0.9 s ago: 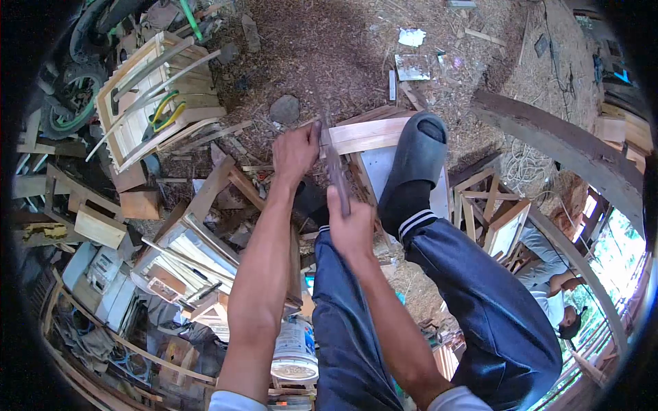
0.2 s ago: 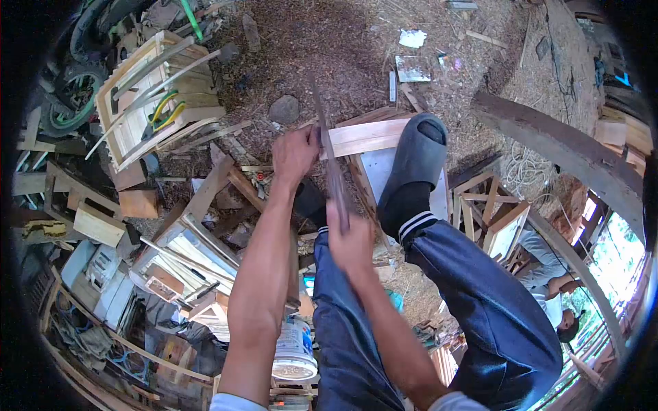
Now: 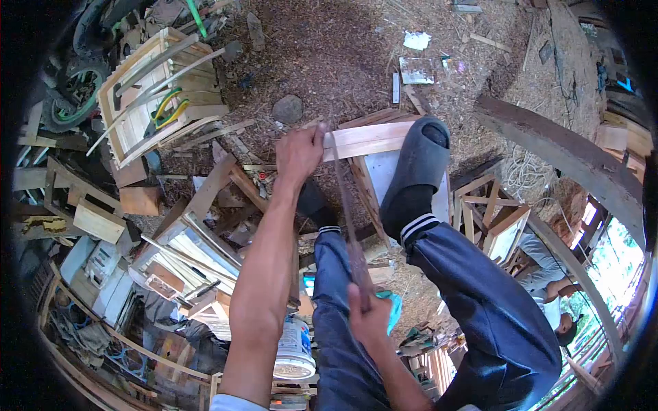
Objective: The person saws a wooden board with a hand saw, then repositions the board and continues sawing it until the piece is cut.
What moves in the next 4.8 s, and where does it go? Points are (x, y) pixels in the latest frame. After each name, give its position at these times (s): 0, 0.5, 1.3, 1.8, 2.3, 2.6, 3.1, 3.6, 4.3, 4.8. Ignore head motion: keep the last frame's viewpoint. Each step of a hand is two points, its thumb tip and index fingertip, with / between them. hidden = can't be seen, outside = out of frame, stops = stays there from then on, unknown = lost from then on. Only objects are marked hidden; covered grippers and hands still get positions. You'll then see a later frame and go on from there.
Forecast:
hand saw with wooden handle: (351, 231) (337, 172) (339, 181) (344, 201) (337, 170) (334, 159) (357, 225) (332, 152) (341, 175) (343, 197)
left hand: (319, 125)/(312, 137) (322, 126)/(315, 139) (323, 127)/(317, 141) (322, 130)/(316, 143) (323, 129)/(319, 138) (318, 129)/(312, 142) (319, 126)/(313, 141) (318, 128)/(314, 141) (313, 125)/(310, 140) (302, 124)/(305, 137)
right hand: (349, 272)/(346, 267) (340, 223)/(342, 241) (341, 219)/(342, 233) (345, 226)/(346, 248) (338, 211)/(339, 226) (336, 207)/(337, 215) (362, 261)/(353, 267) (335, 192)/(342, 217) (342, 210)/(350, 240) (353, 248)/(365, 279)

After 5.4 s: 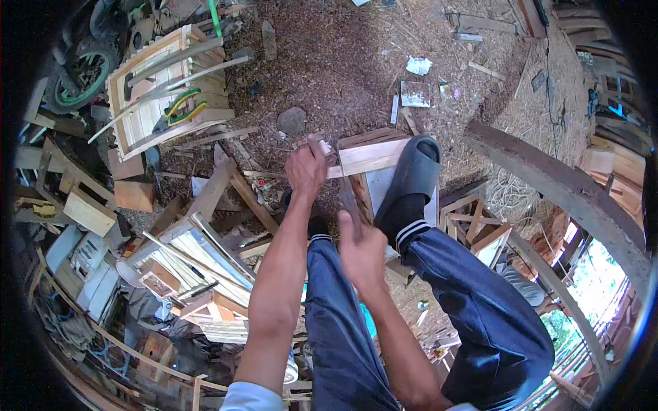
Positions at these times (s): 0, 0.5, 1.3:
hand saw with wooden handle: (347, 190) (354, 210) (336, 108)
small pale wood block: (324, 148) (324, 163) (260, 152)
short pale wood strip: (333, 172) (335, 186) (289, 181)
left hand: (313, 139)/(314, 157) (313, 152)/(317, 174) (260, 161)/(272, 185)
right hand: (341, 228)/(347, 244) (351, 233)/(355, 252) (354, 165)/(365, 154)

